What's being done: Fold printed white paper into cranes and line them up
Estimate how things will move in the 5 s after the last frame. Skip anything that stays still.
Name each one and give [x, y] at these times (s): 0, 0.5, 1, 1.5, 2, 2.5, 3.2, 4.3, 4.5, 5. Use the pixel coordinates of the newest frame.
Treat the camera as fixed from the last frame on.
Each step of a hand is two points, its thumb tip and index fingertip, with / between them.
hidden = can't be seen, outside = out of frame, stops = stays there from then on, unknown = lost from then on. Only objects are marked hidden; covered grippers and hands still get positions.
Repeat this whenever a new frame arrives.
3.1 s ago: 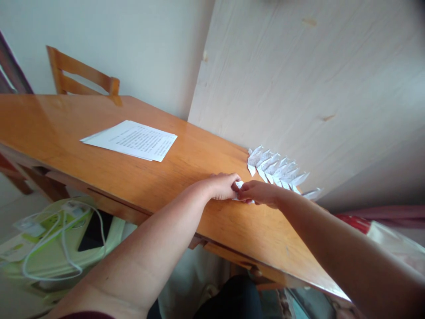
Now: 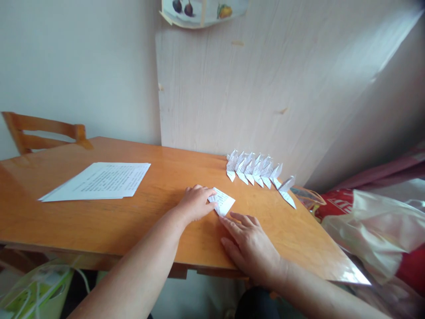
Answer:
left hand: [215, 204]/[216, 197] [216, 205]/[219, 202] [216, 206]/[220, 202] [210, 205]/[220, 205] [209, 205]/[220, 200] [206, 208]/[216, 207] [204, 218]/[216, 207] [204, 213]/[213, 210] [210, 212]/[212, 210] [209, 218]/[212, 210]
right hand: [226, 241]/[218, 220] [246, 212]/[240, 200] [244, 218]/[235, 201] [240, 210]/[231, 208] [237, 213]/[228, 203] [233, 213]/[221, 215] [231, 212]/[225, 211] [225, 203]/[231, 209] stops

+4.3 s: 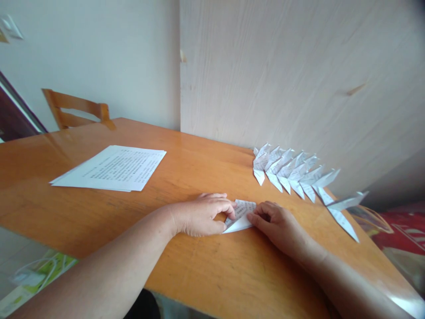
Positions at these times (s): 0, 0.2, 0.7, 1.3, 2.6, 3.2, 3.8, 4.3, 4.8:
left hand: [222, 227]/[234, 224] [232, 228]/[233, 224] [228, 235]/[233, 223] [227, 234]/[240, 220] [230, 234]/[244, 230] [227, 221]/[236, 219] [228, 225]/[235, 223] stops
right hand: [250, 215]/[258, 224] [250, 215]/[257, 223] [249, 215]/[257, 222] [250, 215]/[257, 221] [256, 221]/[246, 216] [254, 223]/[248, 226] [247, 223]/[247, 229] [245, 226]/[247, 231] [245, 228]/[247, 231]

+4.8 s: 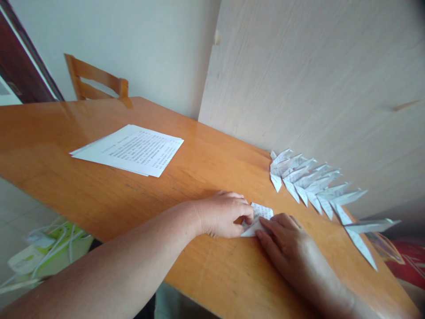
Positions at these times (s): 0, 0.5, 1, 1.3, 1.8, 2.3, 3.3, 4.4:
partly folded printed paper: [256, 220] [256, 220] [256, 219] [255, 220] [258, 220] [269, 234] [275, 236] [274, 238]
left hand: [246, 229]/[250, 229] [248, 231]/[250, 229] [247, 232]/[250, 228] [245, 226]/[250, 229] [244, 222]/[250, 232] [263, 242]/[266, 238] [268, 236]/[281, 237] [268, 236]/[279, 244]
right hand: [261, 234]/[261, 236] [257, 232]/[260, 234] [255, 232]/[260, 236] [262, 231]/[261, 237] [272, 232]/[264, 236] [278, 232]/[269, 236] [296, 226]/[284, 222] [283, 250]/[286, 253]

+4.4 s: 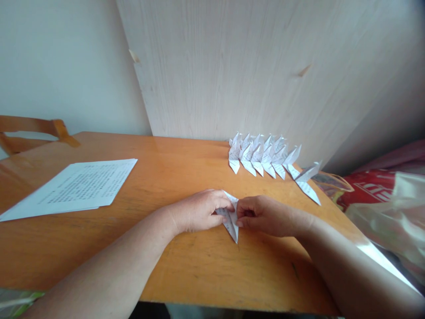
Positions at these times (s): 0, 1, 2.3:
left hand: [225, 217]/[235, 220] [233, 220]/[234, 217] [234, 217]/[232, 218]
right hand: [240, 224]/[245, 225] [248, 219]/[246, 223] [247, 261]/[234, 227]

